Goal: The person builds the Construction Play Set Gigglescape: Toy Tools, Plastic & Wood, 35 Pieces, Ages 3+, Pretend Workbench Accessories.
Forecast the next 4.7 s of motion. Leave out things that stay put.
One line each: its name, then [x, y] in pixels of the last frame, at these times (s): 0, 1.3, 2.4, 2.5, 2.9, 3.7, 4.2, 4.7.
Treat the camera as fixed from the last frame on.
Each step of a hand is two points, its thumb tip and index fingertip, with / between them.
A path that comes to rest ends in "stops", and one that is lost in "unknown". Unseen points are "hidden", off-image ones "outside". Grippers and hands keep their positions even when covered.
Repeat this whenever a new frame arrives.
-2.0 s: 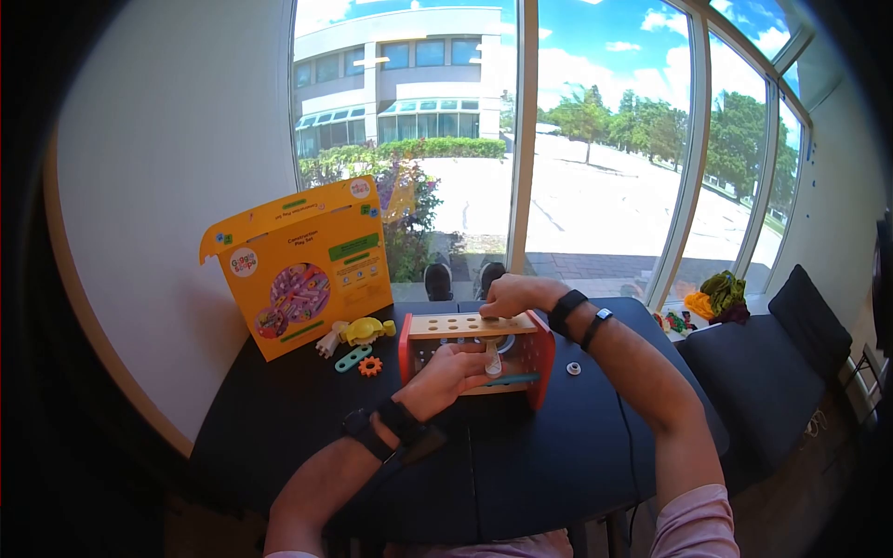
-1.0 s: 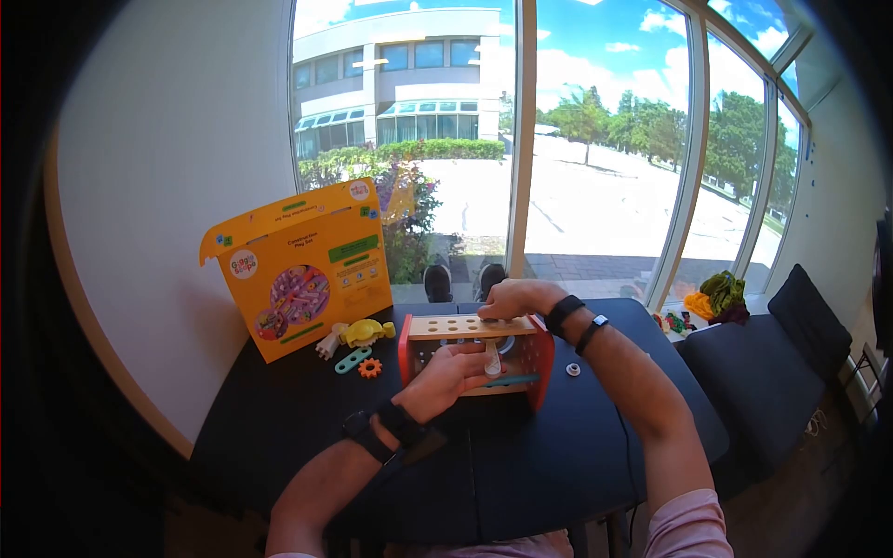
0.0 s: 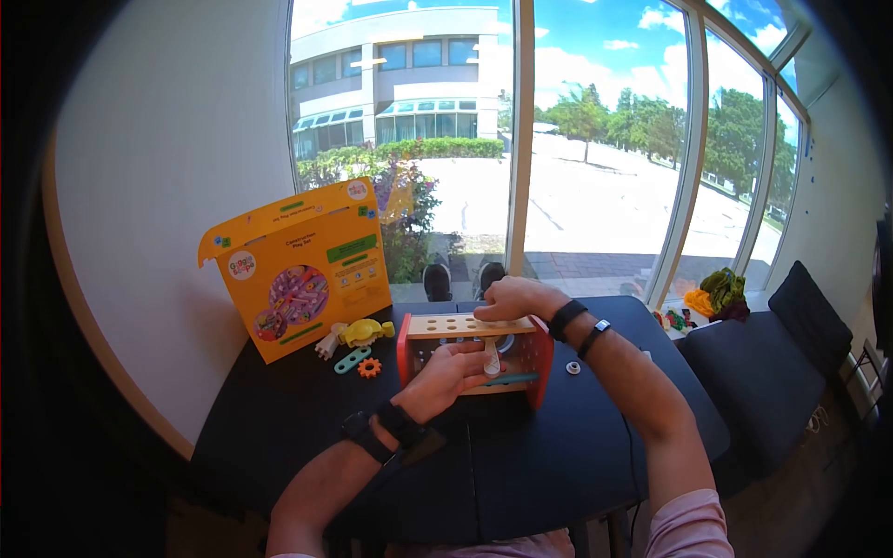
toy workbench with red ends: [474, 354] [474, 354] [474, 340] [472, 331] [467, 347] stops
toy wrench: [491, 359] [498, 358] [558, 306] [560, 302] [558, 327] [556, 323] [553, 323] [560, 318]
gray toy bolt: hidden hidden [488, 302] [489, 308] [488, 361] stops
left hand: [490, 353]/[496, 351] [490, 373]/[499, 353] [401, 325]/[411, 330] [404, 332]/[410, 323] [408, 389]/[408, 341] [412, 382]/[406, 333] [412, 381]/[405, 333] [405, 380]/[400, 331]
right hand: [478, 313]/[497, 311] [515, 356]/[537, 356] [540, 311]/[535, 313] [539, 316]/[539, 309] [531, 373]/[538, 333] [530, 365]/[536, 329] [528, 364]/[534, 324] [535, 355]/[541, 325]

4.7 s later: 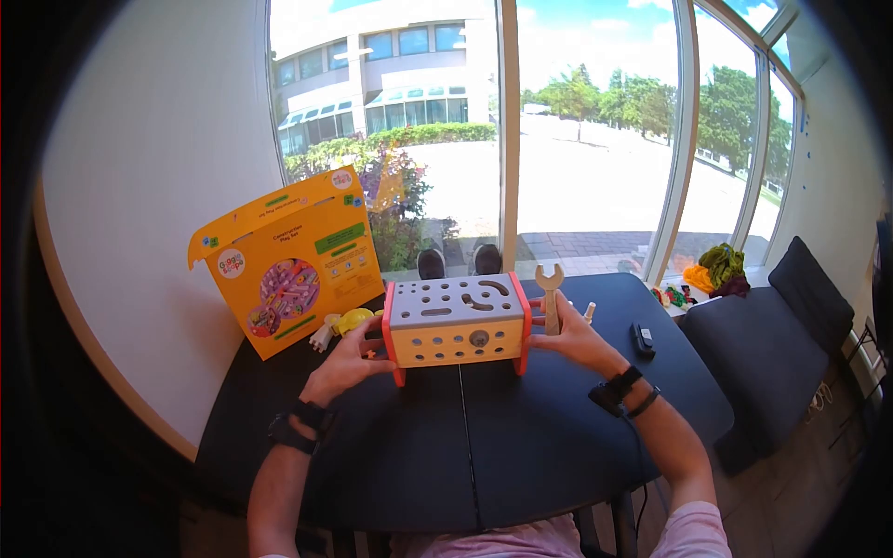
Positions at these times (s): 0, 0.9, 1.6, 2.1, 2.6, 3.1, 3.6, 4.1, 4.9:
toy wrench: [551, 297] [593, 307] [589, 349] stops
orange gear: [363, 358] [363, 358] [363, 358] [366, 356] [363, 366] [364, 366] [390, 353] [430, 343] [432, 340]
white toy bolt: [589, 312] [589, 312] [589, 312] [587, 312] [587, 306] [577, 305] [533, 332] [465, 364] [432, 353]
left hand: [396, 368]/[390, 319] [329, 349]/[325, 324] [358, 363]/[356, 339] [362, 366]/[364, 350] [367, 376]/[363, 360] [359, 368]/[358, 357] [382, 356]/[383, 340] [421, 349]/[419, 338] [405, 324]/[401, 300]
right hand: [528, 336]/[533, 305] [608, 312]/[601, 325] [596, 353]/[601, 350] [594, 331]/[594, 319] [583, 325]/[583, 318] [580, 311]/[578, 306] [546, 366]/[538, 350] [479, 395]/[464, 382] [438, 358]/[438, 311]

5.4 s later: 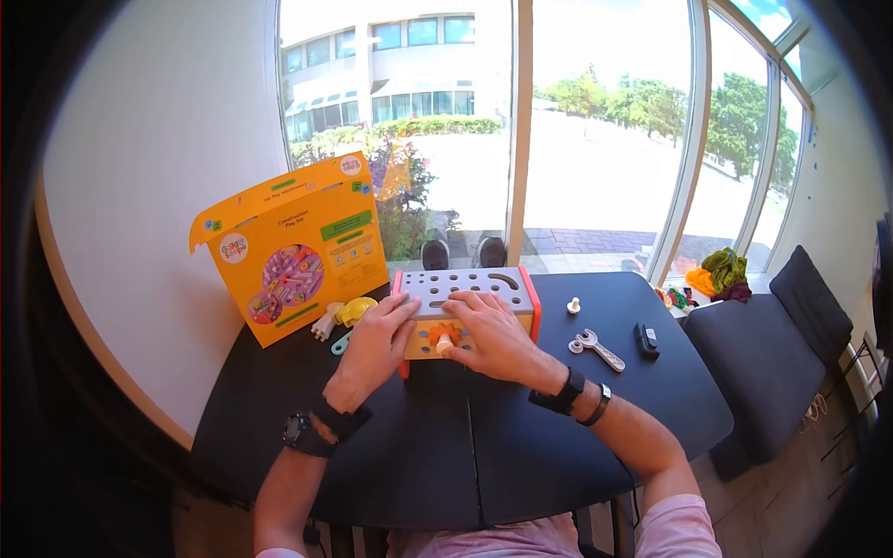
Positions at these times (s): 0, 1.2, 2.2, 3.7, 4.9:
white toy bolt: [573, 306] [573, 306] [517, 280] [516, 290] [517, 291]
right hand: [446, 349]/[447, 307] [575, 307]/[562, 296] [519, 286]/[511, 275] [512, 283]/[516, 285] [515, 297]/[522, 290]

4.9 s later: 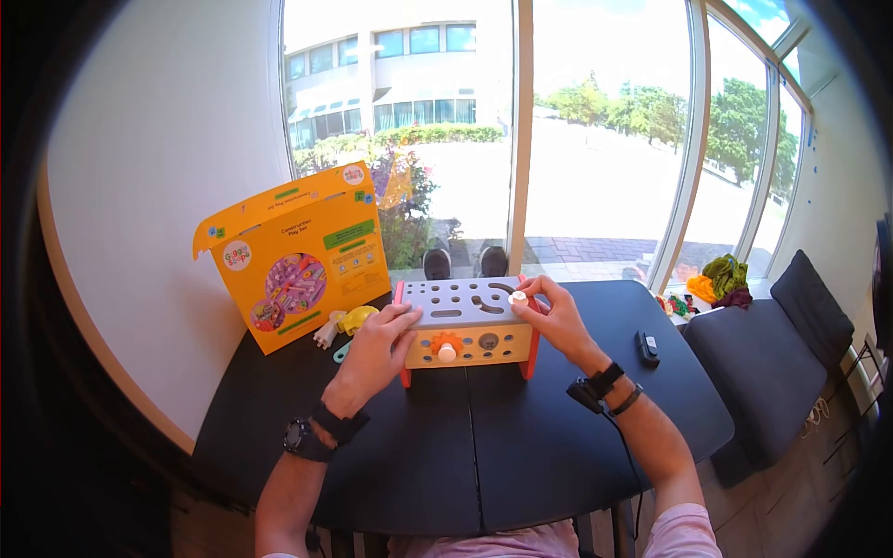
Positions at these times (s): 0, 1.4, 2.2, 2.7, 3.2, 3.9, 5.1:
left hand: [412, 334]/[419, 312] [412, 334]/[419, 312] [412, 334]/[419, 311] [348, 316]/[345, 293] [331, 333]/[317, 311] [355, 337]/[343, 313] [409, 373]/[408, 339]
right hand: [515, 306]/[523, 300] [517, 307]/[520, 295] [517, 307]/[518, 294] [543, 317]/[545, 285] [564, 320]/[566, 290] [550, 332]/[551, 300] [533, 354]/[532, 320]

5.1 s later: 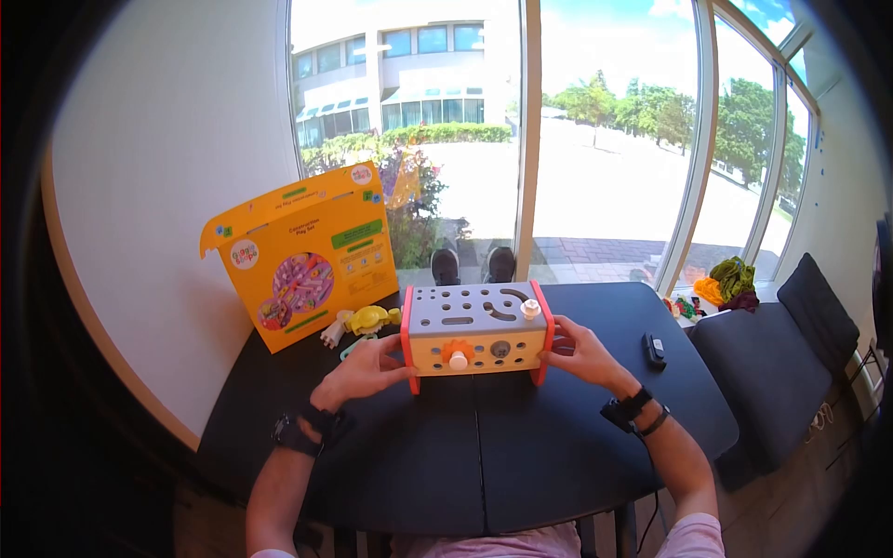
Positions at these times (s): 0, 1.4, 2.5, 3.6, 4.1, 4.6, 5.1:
yellow toy saw with beige mount: [366, 321] [364, 319] [417, 265] [448, 273] stops
left hand: [416, 374]/[415, 339] [339, 340]/[330, 333] [420, 289]/[421, 271] [431, 317]/[419, 310] [450, 341]/[417, 316] [450, 339]/[421, 312] [356, 360]/[339, 341]
right hand: [540, 356]/[540, 322] [542, 360]/[543, 325] [543, 360]/[543, 323] [545, 328]/[543, 317] [535, 306]/[533, 300] [533, 306]/[530, 297] [566, 319]/[564, 306]

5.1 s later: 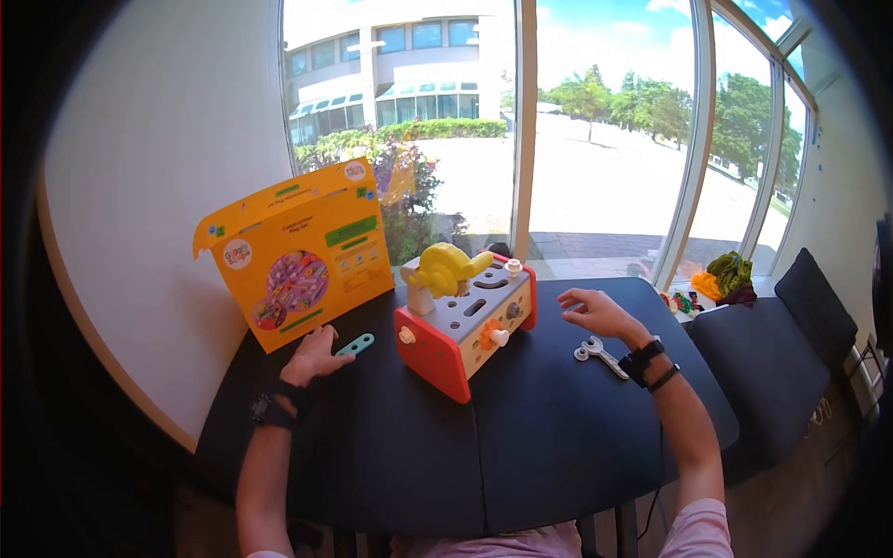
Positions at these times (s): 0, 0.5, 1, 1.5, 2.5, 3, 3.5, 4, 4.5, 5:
teal strip with holes: [354, 346] [354, 346] [356, 350] [390, 325] [452, 322] stops
gray toy nut: [580, 354] [580, 354] [580, 354] [580, 354] [580, 354] [580, 354] [580, 354] [539, 363] [486, 374] [488, 374]
left hand: [351, 359]/[334, 340] [343, 355]/[333, 343] [347, 362]/[341, 352] [370, 337]/[369, 324] [428, 338]/[428, 326] [425, 337]/[425, 320] [373, 345]/[371, 329] [388, 365]/[386, 355] [386, 370]/[385, 360] [388, 373]/[386, 364]
right hand: [564, 315]/[561, 302] [556, 318]/[549, 310] [541, 341]/[533, 330] [506, 347]/[493, 328] [486, 327]/[481, 317] [503, 313]/[497, 297] [597, 320]/[593, 314] [544, 386]/[534, 376] [505, 394]/[489, 374] [575, 367]/[573, 361]

